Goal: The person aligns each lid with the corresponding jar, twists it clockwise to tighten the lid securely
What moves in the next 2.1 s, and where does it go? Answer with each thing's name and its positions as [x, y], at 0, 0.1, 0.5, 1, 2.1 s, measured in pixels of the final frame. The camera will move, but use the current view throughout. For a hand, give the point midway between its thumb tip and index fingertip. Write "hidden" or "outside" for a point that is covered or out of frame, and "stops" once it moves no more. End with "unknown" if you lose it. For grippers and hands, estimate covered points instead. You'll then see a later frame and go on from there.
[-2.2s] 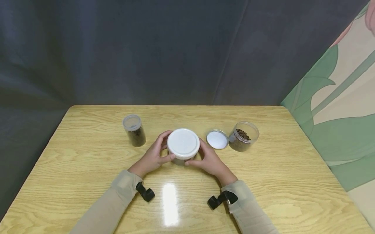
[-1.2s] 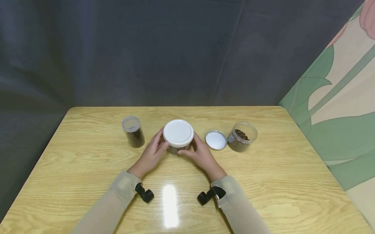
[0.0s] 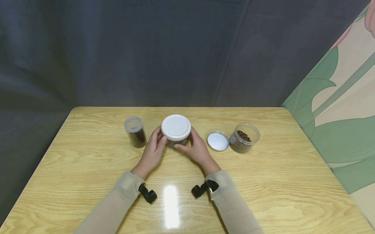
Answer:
left hand: [168, 131] [168, 131] [167, 130] [168, 131] [201, 145]
right hand: [183, 134] [183, 134] [184, 134] [191, 132] [237, 115]

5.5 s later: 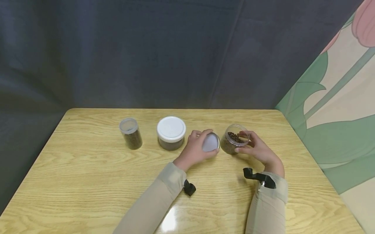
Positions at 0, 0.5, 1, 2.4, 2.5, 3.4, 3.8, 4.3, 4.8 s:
short clear jar of brown beans: [234, 140] [228, 140] [222, 143] [213, 148] stops
right hand: [242, 141] [235, 141] [228, 143] [221, 147] stops

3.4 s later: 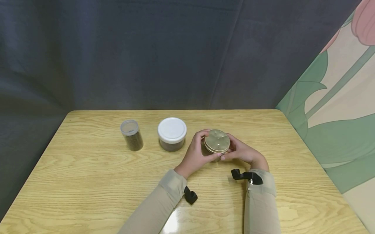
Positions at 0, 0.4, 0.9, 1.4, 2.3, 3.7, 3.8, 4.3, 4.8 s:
left hand: [219, 144] [219, 143] [220, 141] [220, 141] [220, 141] [226, 140] stops

